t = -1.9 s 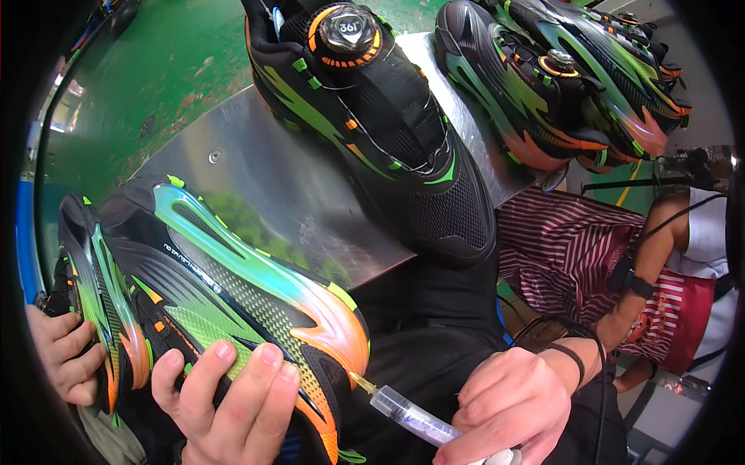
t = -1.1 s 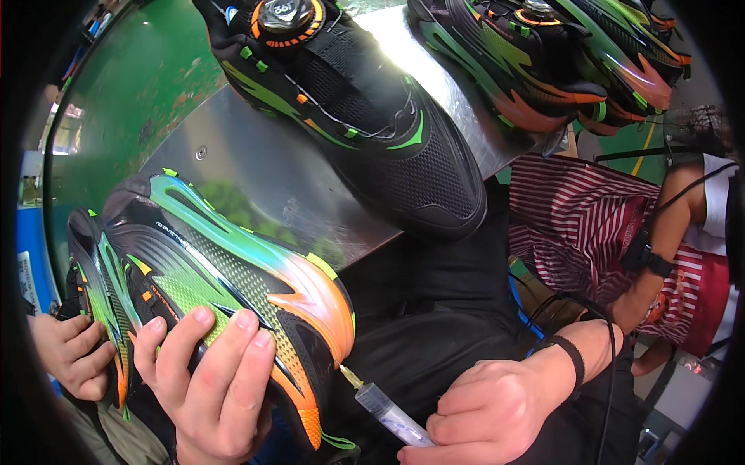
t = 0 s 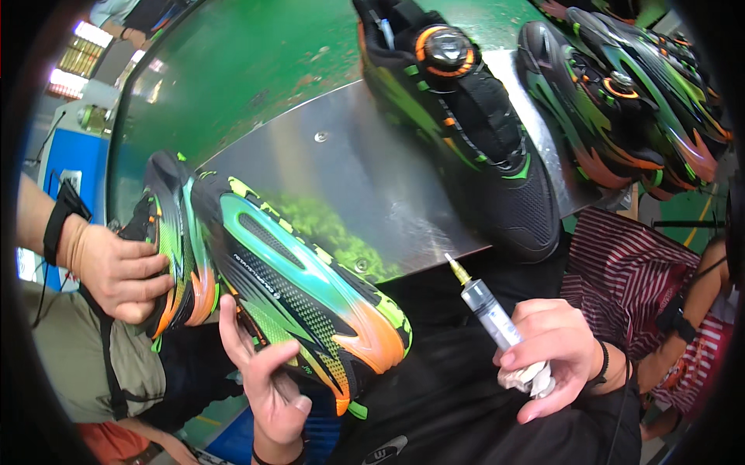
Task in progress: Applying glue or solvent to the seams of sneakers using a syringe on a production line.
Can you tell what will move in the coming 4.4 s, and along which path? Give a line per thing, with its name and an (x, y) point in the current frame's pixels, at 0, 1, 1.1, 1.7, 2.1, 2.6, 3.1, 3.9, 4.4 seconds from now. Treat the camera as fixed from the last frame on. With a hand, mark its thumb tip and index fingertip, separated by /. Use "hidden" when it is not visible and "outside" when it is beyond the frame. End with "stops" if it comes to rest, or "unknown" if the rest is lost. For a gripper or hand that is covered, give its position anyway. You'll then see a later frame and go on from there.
glue syringe: (491, 316) (538, 398) (531, 411) (487, 427) (479, 423) (479, 427) (480, 432) (577, 360) (582, 311)
crumpled white rag: (526, 378) (599, 421) (595, 427) (557, 432) (544, 430) (543, 435) (540, 441) (592, 394) (578, 367)
black, green and orange sneaker: (297, 291) (343, 296) (347, 296) (379, 302) (380, 303) (378, 305) (376, 316) hidden hidden
left hand: (314, 393)/(290, 344) (332, 385)/(277, 294) (337, 386)/(280, 294) (371, 396)/(301, 297) (376, 399)/(304, 298) (371, 400)/(303, 301) (366, 404)/(302, 306) unknown
right hand: (509, 415)/(500, 362) (623, 434)/(579, 426) (621, 438)/(573, 432) (589, 454)/(524, 439) (575, 456)/(512, 435) (573, 460)/(511, 442) outside/(511, 446) (591, 431)/(567, 376) (562, 406)/(568, 348)

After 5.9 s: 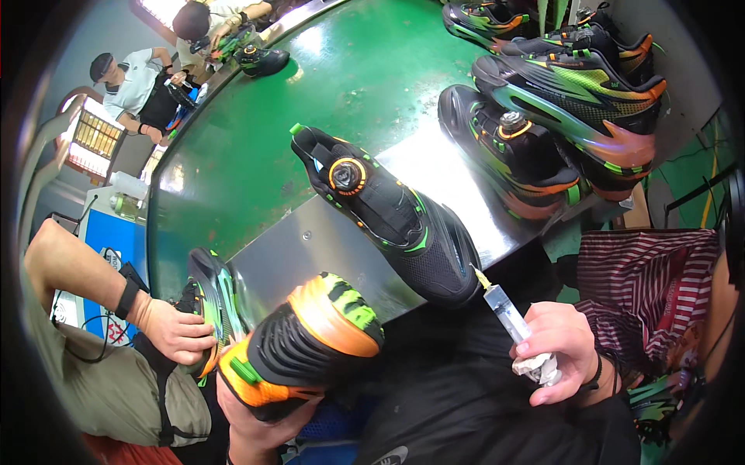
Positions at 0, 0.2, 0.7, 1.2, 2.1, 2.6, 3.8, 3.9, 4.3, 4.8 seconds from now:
glue syringe: (508, 314) (507, 314) (509, 317) (477, 357) (400, 352) (346, 361) (337, 384) (338, 385) (329, 385) (337, 393)
crumpled white rag: (538, 367) (536, 367) (538, 368) (503, 407) (429, 397) (380, 397) hidden hidden hidden hidden
black, green and orange sneaker: (303, 345) (296, 341) (309, 355) (322, 369) (304, 351) (301, 350) (291, 355) (291, 355) (290, 357) (299, 362)
left hand: (317, 401)/(246, 344) (309, 400)/(232, 341) (289, 383)/(241, 323) (299, 387)/(271, 343) (289, 377)/(262, 337) (283, 385)/(259, 337) (271, 389)/(242, 336) (271, 390)/(243, 336) (272, 391)/(247, 338) (279, 401)/(242, 342)
right hand: (519, 401)/(517, 352) (519, 401)/(518, 352) (521, 403)/(518, 353) (495, 433)/(479, 395) (429, 435)/(402, 383) (380, 436)/(350, 389) (353, 444)/(337, 408) (357, 444)/(339, 407) (331, 449)/(322, 415) (339, 456)/(332, 423)

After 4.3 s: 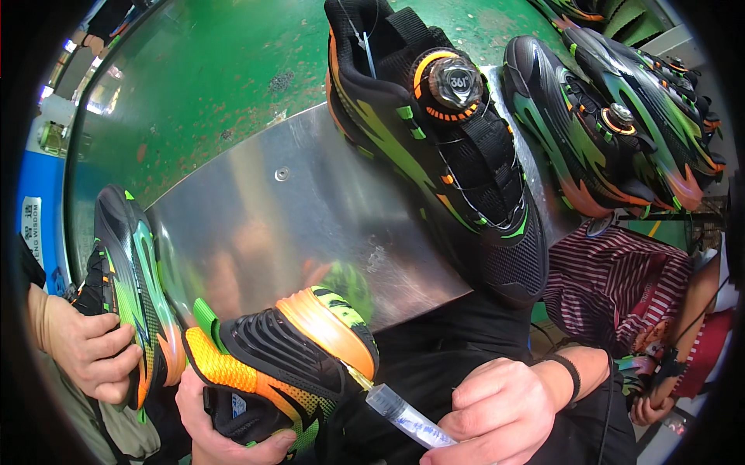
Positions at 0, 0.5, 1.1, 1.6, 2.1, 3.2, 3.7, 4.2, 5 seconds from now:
glue syringe: (407, 418) (423, 425) (443, 315) (476, 413) (442, 430) (529, 420) (620, 328) (616, 308) (616, 315)
crumpled white rag: hidden hidden (472, 367) (559, 436) (540, 442) (604, 431) (641, 370) (638, 347) (632, 352)
black, green and orange sneaker: (285, 366) (295, 369) (295, 393) (310, 402) (330, 408) (291, 386) hidden outside outside
black, green and orange sneaker: (442, 148) (442, 148) (442, 148) (442, 148) (442, 148) (442, 148) (442, 148) (442, 148) (445, 192)
left hand: (283, 434)/(202, 337) (287, 437)/(194, 345) (296, 454)/(226, 405) (327, 454)/(272, 392) (329, 427)/(283, 410) (300, 444)/(202, 394) unknown
right hand: outside outside (459, 409)/(448, 347) outside/(527, 447) outside/(501, 458) (615, 445)/(578, 438) (635, 403)/(639, 365) (634, 380)/(635, 337) (627, 386)/(628, 345)

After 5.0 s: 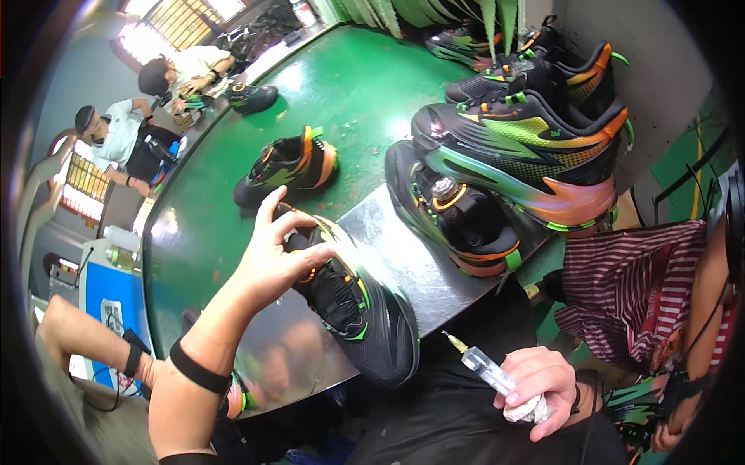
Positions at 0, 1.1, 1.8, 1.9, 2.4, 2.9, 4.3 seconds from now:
glue syringe: (489, 372) (445, 392) (439, 384) (438, 383) (426, 343) (427, 327) (359, 383)
crumpled white rag: (526, 409) (484, 430) (479, 423) (478, 422) (452, 377) (451, 366) (402, 393)
black, green and orange sneaker: (349, 296) (264, 391) (289, 402) (295, 405) (312, 376) (311, 367) (313, 398)
left hand: (320, 259)/(316, 223) (235, 396)/(181, 329) (311, 434)/(256, 449) (318, 436)/(264, 454) (315, 405)/(327, 399) (318, 404)/(309, 373) (308, 419)/(316, 409)
right hand: (528, 445)/(506, 403) (485, 460)/(463, 422) unknown

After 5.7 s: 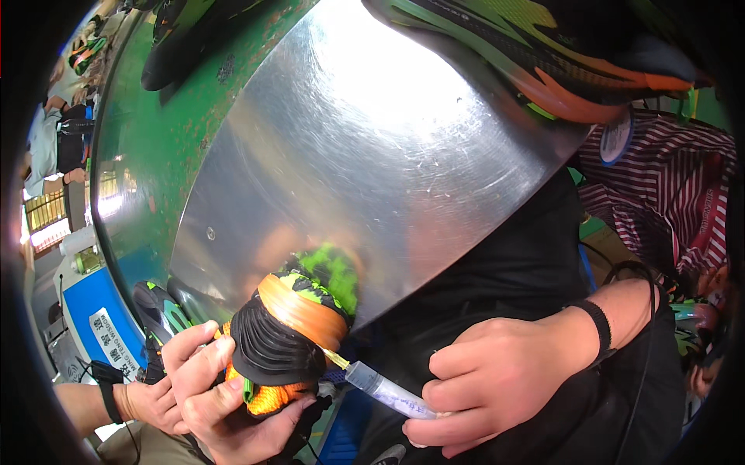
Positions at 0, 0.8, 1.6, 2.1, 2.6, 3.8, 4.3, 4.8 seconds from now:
glue syringe: (388, 393) (388, 396) (526, 264) (524, 252) (522, 280) (504, 258) (461, 316) (426, 311)
crumpled white rag: hidden hidden (567, 338) (555, 319) (554, 347) (527, 309) (479, 347) (444, 350)
black, green and orange sneaker: (283, 343) (277, 328) (139, 72) outside outside stops
black, green and orange sneaker with tag: hidden hidden hidden hidden hidden (650, 30) (334, 186) (209, 289)
black, green and orange sneaker: hidden hidden hidden hidden hidden hidden outside (105, 278)
left hand: (305, 402)/(242, 375) (309, 382)/(237, 369) (135, 143)/(91, 69) (185, 8)/outside unknown
right hand: (443, 448)/(416, 428) (445, 446)/(428, 429) (546, 367)/(547, 320) (540, 357)/(547, 319) (534, 390)/(538, 354) (511, 337)/(510, 295) (457, 379)/(451, 341) (434, 377)/(428, 349)

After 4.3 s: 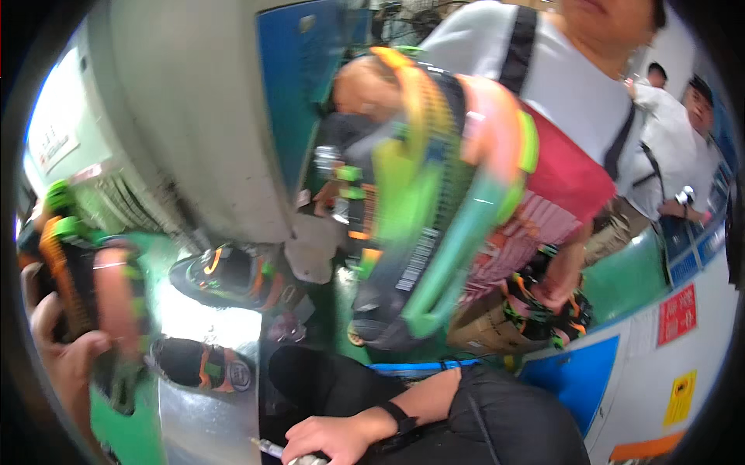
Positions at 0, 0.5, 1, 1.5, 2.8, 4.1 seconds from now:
glue syringe: (272, 449) (267, 458) outside (253, 430) (275, 440) outside
crumpled white rag: (309, 460) outside outside (286, 444) (317, 452) outside
black, green and orange sneaker with tag: (183, 410) outside outside outside outside outside
black, green and orange sneaker: (121, 337) hidden outside (180, 464) stops
right hand: outside/(287, 464) outside outside outside/(270, 446) outside/(299, 452) outside

